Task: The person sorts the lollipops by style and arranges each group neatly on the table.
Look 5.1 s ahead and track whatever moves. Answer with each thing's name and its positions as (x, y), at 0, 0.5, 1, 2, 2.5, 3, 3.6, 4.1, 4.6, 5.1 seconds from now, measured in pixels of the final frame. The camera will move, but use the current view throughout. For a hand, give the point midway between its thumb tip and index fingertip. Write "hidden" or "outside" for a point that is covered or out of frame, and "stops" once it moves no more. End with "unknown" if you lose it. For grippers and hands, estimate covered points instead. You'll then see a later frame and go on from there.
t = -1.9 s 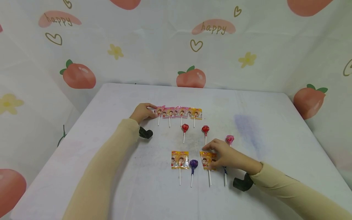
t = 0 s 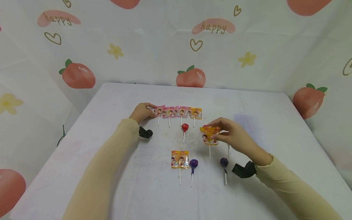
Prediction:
flat lollipop in orange packet: (210, 136) (218, 106) (212, 99) (209, 115) stops
right hand: (208, 133) (219, 100) (215, 93) (210, 110) (210, 111) (210, 112) (209, 98) (184, 125) (175, 155) (173, 160)

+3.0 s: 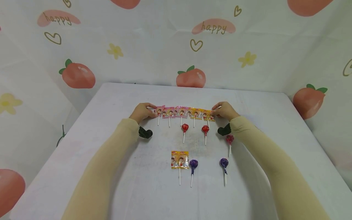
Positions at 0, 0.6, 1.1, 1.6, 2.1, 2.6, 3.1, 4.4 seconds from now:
flat lollipop in orange packet: (180, 161) (180, 161) (180, 161) (180, 161) (179, 161) (179, 161) (179, 160) (183, 138)
right hand: (210, 112) (209, 98) (184, 126) (175, 155) (173, 160) (174, 161) (174, 161) (183, 140)

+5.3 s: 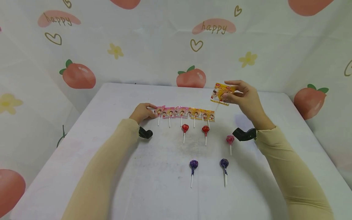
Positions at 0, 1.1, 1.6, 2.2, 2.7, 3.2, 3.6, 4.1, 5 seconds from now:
flat lollipop in orange packet: (222, 95) (221, 117) stops
left hand: (154, 112) (155, 112) (155, 112) (154, 112) (154, 112) (154, 110) (174, 113) (185, 127) (185, 129)
right hand: (222, 89) (222, 113) stops

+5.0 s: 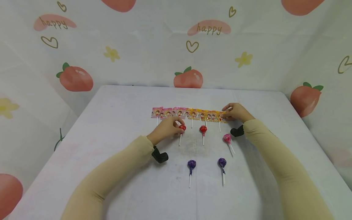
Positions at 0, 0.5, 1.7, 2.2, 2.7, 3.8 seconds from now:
red round lollipop: (182, 130) (173, 132) (170, 139) stops
left hand: (183, 129) (173, 131) (170, 138) stops
right hand: (221, 113) (221, 114) (221, 113) (223, 103) (208, 114) (201, 130)

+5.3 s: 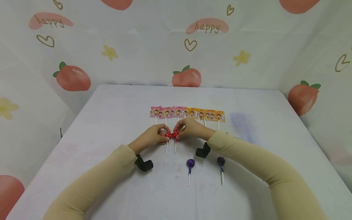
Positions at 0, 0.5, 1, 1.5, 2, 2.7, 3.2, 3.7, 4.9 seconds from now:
right hand: (174, 136) (174, 137) (174, 137) (174, 137) (173, 137) (173, 137) (174, 136) (189, 128) (216, 162)

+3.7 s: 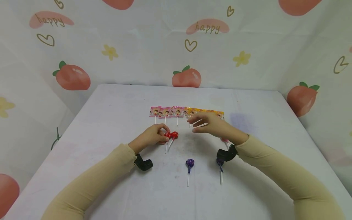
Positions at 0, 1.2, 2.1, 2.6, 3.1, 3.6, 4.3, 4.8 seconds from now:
purple round lollipop: (221, 164) (220, 164) (219, 165) (206, 141) (185, 134) (182, 137) stops
right hand: (188, 128) (216, 162) (215, 164) (202, 141) (182, 132) (178, 135) stops

